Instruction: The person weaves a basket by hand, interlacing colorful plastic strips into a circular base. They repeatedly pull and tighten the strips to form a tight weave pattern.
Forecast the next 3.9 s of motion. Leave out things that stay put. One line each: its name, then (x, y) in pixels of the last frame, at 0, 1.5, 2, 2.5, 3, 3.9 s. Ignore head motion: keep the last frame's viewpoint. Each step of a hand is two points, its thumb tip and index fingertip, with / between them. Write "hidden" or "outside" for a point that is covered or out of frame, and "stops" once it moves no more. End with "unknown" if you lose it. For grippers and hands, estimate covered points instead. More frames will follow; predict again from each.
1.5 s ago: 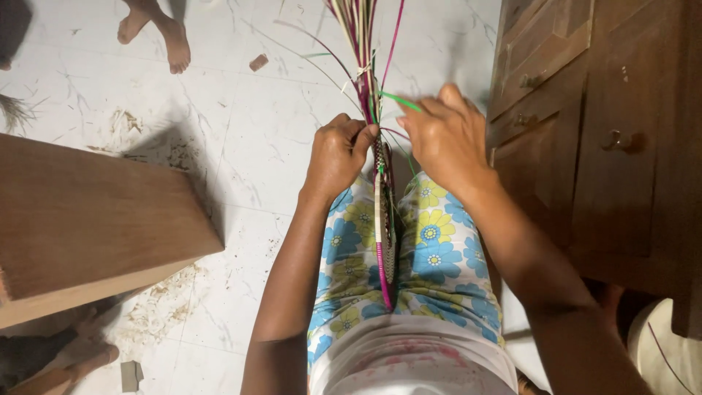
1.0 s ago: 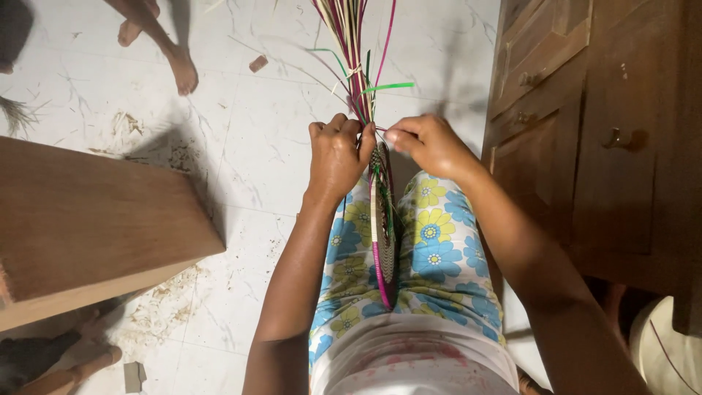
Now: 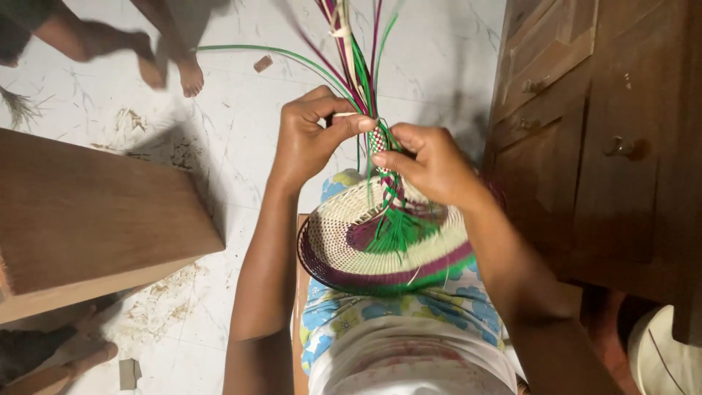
woven fan-shaped basket piece with colorful strips: (387, 192) (408, 196) (415, 201) (421, 216) (421, 224) (402, 185)
left hand: (372, 124)/(358, 120) (410, 128)/(404, 133) (432, 142)/(417, 136) (428, 158)/(408, 176) (374, 161)/(371, 164) (381, 131)/(380, 109)
right hand: (373, 161)/(381, 156) (418, 164)/(418, 155) (466, 102)/(459, 97) (399, 186)/(417, 137) (422, 184)/(412, 208) (393, 136)/(405, 119)

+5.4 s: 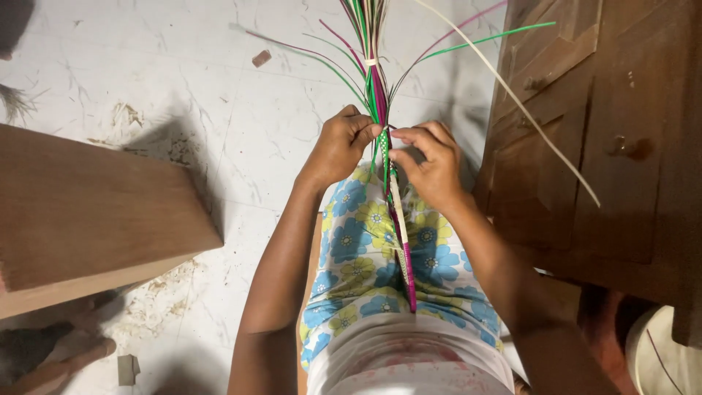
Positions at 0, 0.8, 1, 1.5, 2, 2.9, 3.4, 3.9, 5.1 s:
woven fan-shaped basket piece with colorful strips: (392, 187) (390, 179) (391, 180) (389, 182) (390, 179) (386, 182) (382, 184) (381, 185) (378, 194)
left hand: (378, 129)/(373, 141) (378, 122)/(367, 141) (379, 123)/(367, 143) (374, 125)/(361, 145) (379, 126)/(370, 139) (361, 136)/(351, 149) (375, 130)/(359, 140) (372, 98)/(368, 113) (357, 125)/(367, 118)
right hand: (388, 150)/(391, 135) (385, 103)/(386, 93) (379, 100)/(380, 96) (380, 150)/(389, 141) (380, 119)/(382, 121) (422, 85)/(342, 138) (343, 163)/(356, 164) (360, 137)/(378, 112) (355, 169)/(381, 155)

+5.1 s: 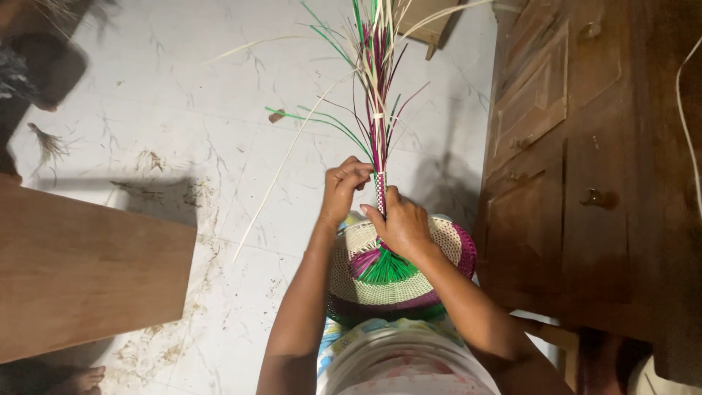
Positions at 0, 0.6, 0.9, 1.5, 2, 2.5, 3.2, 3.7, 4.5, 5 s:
woven fan-shaped basket piece with colorful strips: (384, 233) (381, 227) (383, 228) (381, 229) (384, 228) (382, 230) (381, 234) (386, 236) (408, 250) (379, 248)
left hand: (367, 173)/(375, 167) (371, 165)/(374, 170) (371, 165)/(373, 176) (371, 169)/(371, 173) (375, 171)/(376, 171) (379, 173)/(375, 174) (379, 174)/(369, 181) (381, 173)/(376, 186) (417, 189)/(401, 207) (380, 203)/(364, 203)
right hand: (363, 210)/(386, 199) (386, 173)/(392, 159) (368, 152)/(369, 136) (380, 197)/(381, 183) (382, 184)/(377, 189) (408, 129)/(406, 142) (379, 212)/(378, 208) (387, 198)/(391, 186) (422, 211)/(433, 175) (352, 229)/(352, 214)

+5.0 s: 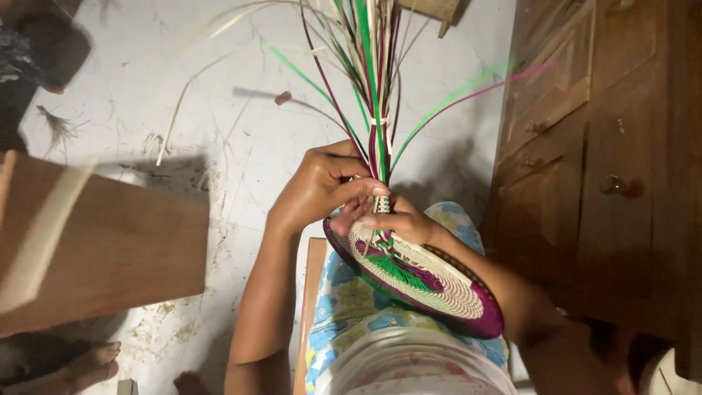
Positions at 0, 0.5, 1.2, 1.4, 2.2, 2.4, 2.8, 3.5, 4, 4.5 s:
woven fan-shaped basket piece with colorful strips: (383, 237) (383, 236) (380, 215) (385, 215) (393, 204) (388, 207) (389, 207) (391, 205) stops
left hand: (383, 191)/(367, 191) (385, 187)/(372, 189) (380, 156)/(370, 161) (385, 157)/(374, 162) (390, 154)/(386, 163) (388, 156)/(382, 168) (384, 156)/(384, 160) (385, 149)/(387, 157) (390, 153)/(388, 155) (385, 151)/(379, 160)
right hand: (355, 217)/(355, 202) (360, 209)/(358, 208) (372, 175)/(372, 171) (375, 180)/(377, 175) (387, 137)/(387, 130) (378, 196)/(378, 203) (384, 182)/(389, 177) (390, 175)/(397, 168) (396, 163)/(393, 161) (383, 140)/(388, 136)

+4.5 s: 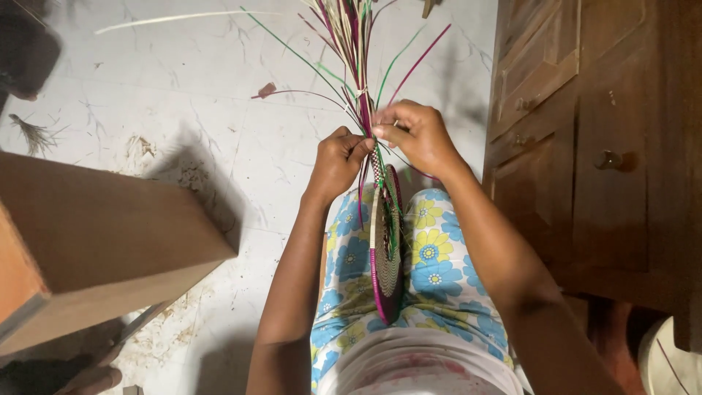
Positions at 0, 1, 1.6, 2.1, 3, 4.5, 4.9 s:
woven fan-shaped basket piece with colorful strips: (382, 192) (380, 193) (377, 194) (380, 196) (396, 209) (416, 212) (426, 226)
left hand: (373, 142)/(368, 152) (375, 150)/(359, 153) (374, 145)/(357, 152) (380, 147)/(365, 153) (384, 140)/(378, 136) (418, 151)/(406, 164) (431, 164)/(423, 166)
right hand: (370, 131)/(375, 126) (381, 109)/(378, 105) (389, 144)/(383, 146) (387, 122)/(390, 138) (386, 165)/(418, 116) (701, 281)/(667, 250) (445, 195)/(440, 187)

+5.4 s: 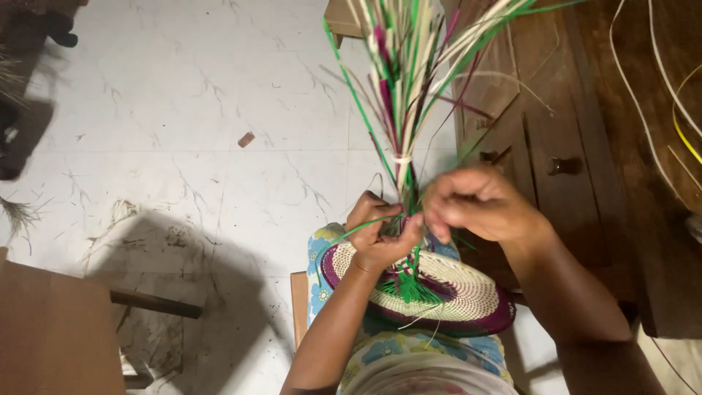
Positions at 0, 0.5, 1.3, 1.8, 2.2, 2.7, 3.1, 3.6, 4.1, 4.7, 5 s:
woven fan-shaped basket piece with colorful strips: (408, 259) (382, 264) (362, 238) (362, 236) (364, 238) (366, 238) (370, 231) (376, 219) (373, 217) stops
left hand: (419, 214)/(402, 212) (377, 222)/(359, 230) (346, 191)/(337, 198) (346, 193)/(337, 201) (338, 190)/(335, 208) (334, 197)/(343, 200) (268, 215)/(267, 213) (219, 281)/(193, 280) (380, 302)/(364, 271) (385, 293)/(377, 268) (386, 294)/(376, 271)
right hand: (440, 215)/(433, 216) (353, 261)/(348, 246) (341, 198)/(338, 208) (332, 200)/(330, 189) (335, 214)/(338, 207) (341, 209)/(338, 204) (355, 195)/(359, 177) (365, 187)/(372, 179) (361, 190)/(367, 180) (363, 192)/(367, 183) (358, 193)/(363, 187)

